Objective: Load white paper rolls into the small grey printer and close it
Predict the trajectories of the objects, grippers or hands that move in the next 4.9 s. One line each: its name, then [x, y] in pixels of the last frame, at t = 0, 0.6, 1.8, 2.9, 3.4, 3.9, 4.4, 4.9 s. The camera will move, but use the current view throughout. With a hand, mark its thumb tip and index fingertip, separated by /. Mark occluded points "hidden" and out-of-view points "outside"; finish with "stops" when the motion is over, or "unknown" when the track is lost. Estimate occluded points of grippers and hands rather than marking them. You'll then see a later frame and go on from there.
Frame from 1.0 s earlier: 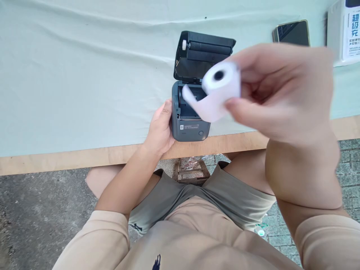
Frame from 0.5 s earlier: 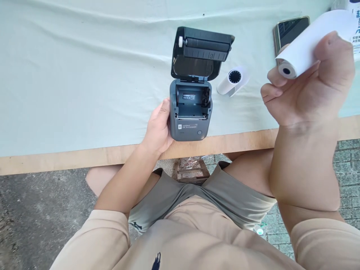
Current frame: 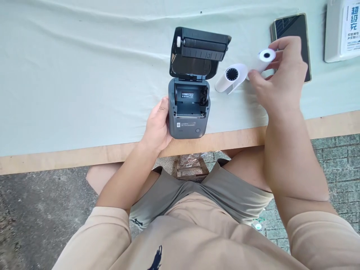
white paper roll with wide black core: [228, 79] [228, 79] [208, 101] [191, 97] [189, 104] [189, 102] [189, 103] [190, 106]
left hand: [165, 93]/[186, 93] [164, 92]/[183, 96] [164, 92]/[182, 96] [164, 92]/[181, 98] [163, 93]/[182, 96] [185, 115]/[179, 96] [190, 122]/[179, 94] [190, 121]/[180, 97]
right hand: [253, 77]/[266, 50] [246, 75]/[263, 42] [208, 100]/[201, 91] [187, 100]/[196, 101] [191, 122]/[196, 128] [188, 128]/[194, 126] [204, 109]/[202, 104] [201, 89]/[197, 81]

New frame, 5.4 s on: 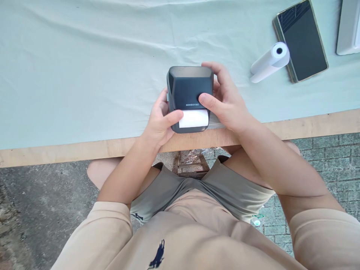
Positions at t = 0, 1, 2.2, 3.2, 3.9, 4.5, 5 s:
white paper roll with wide black core: hidden hidden hidden hidden [195, 96] [195, 99] [237, 79]
left hand: [187, 107]/[183, 87] [181, 94]/[188, 92] [165, 89]/[187, 91] [165, 86]/[185, 91] [167, 87]/[184, 91] [170, 88]/[185, 94] [163, 86]/[183, 88]
right hand: [199, 98]/[200, 66] [203, 103]/[200, 66] [199, 102]/[201, 70] [192, 116]/[199, 61] [195, 80]/[200, 95] [203, 97]/[202, 99] [234, 95]/[225, 84]

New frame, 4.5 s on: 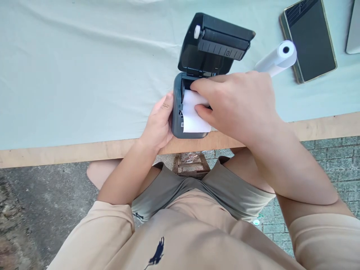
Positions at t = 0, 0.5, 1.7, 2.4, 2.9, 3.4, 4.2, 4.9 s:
white paper roll with narrow core: [277, 60] [277, 60] [277, 60] [277, 60] [281, 62] [242, 99] [197, 95] [196, 97]
white paper roll with wide black core: [196, 101] [242, 84] [240, 65] stops
left hand: [170, 89]/[185, 96] [163, 87]/[184, 89] [162, 87]/[187, 86] [164, 85]/[190, 83] [162, 87]/[186, 86] [162, 86]/[184, 88] [165, 87]/[186, 92] [166, 88]/[185, 92]
right hand: [205, 99]/[203, 101] [237, 100]/[229, 88] [234, 82]/[238, 53] [272, 71]/[294, 30] [273, 75]/[289, 50] [215, 103]/[225, 70] [205, 94]/[192, 89] [205, 92]/[198, 93]

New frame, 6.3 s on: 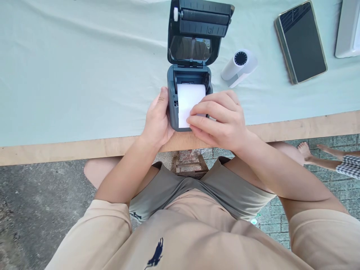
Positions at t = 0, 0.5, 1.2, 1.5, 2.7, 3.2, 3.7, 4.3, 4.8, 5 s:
left hand: [163, 84]/[182, 87] [191, 110]/[185, 91] [192, 107]/[186, 91] [191, 109]/[185, 92] [181, 96]/[187, 93] [180, 96]/[186, 93] [182, 97]/[185, 94] [182, 95]/[186, 93] [174, 87]/[189, 93] [170, 88]/[187, 90]
right hand: [193, 119]/[194, 123] [194, 119]/[196, 122] [218, 83]/[208, 82] [206, 97]/[208, 72] unknown

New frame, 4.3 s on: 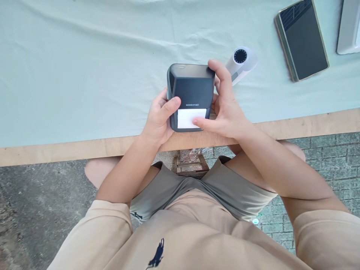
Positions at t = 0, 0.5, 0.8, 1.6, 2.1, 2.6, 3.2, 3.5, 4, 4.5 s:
white paper roll with narrow core: hidden hidden hidden hidden [197, 95] [197, 93] [198, 99] [217, 84] [311, 31] [275, 44]
left hand: [181, 94]/[185, 91] [172, 86]/[188, 92] [169, 86]/[186, 89] [172, 90]/[184, 96] [173, 91]/[186, 92] [172, 91]/[184, 92] [175, 93]/[188, 93] [170, 90]/[184, 91] stops
right hand: [191, 123]/[203, 61] [190, 124]/[201, 66] [192, 123]/[202, 65] [193, 122]/[203, 64] [225, 75]/[234, 23] unknown

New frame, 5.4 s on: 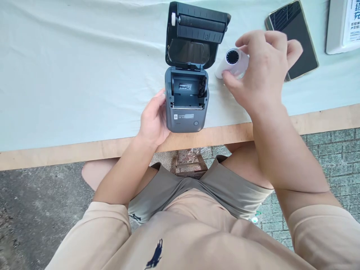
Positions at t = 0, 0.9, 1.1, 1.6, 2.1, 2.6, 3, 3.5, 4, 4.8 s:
white paper roll with wide black core: [230, 63] hidden hidden [221, 60] [247, 33] [229, 64] [234, 62] [239, 49] [237, 62] [227, 82]
right hand: [230, 77]/[235, 48] [208, 78]/[193, 72] [209, 75]/[200, 69] [212, 67]/[212, 47] [231, 63]/[240, 29] [227, 72]/[224, 58] [231, 61]/[221, 65] [241, 50]/[220, 61] [240, 52]/[232, 53] [226, 94]/[243, 76]

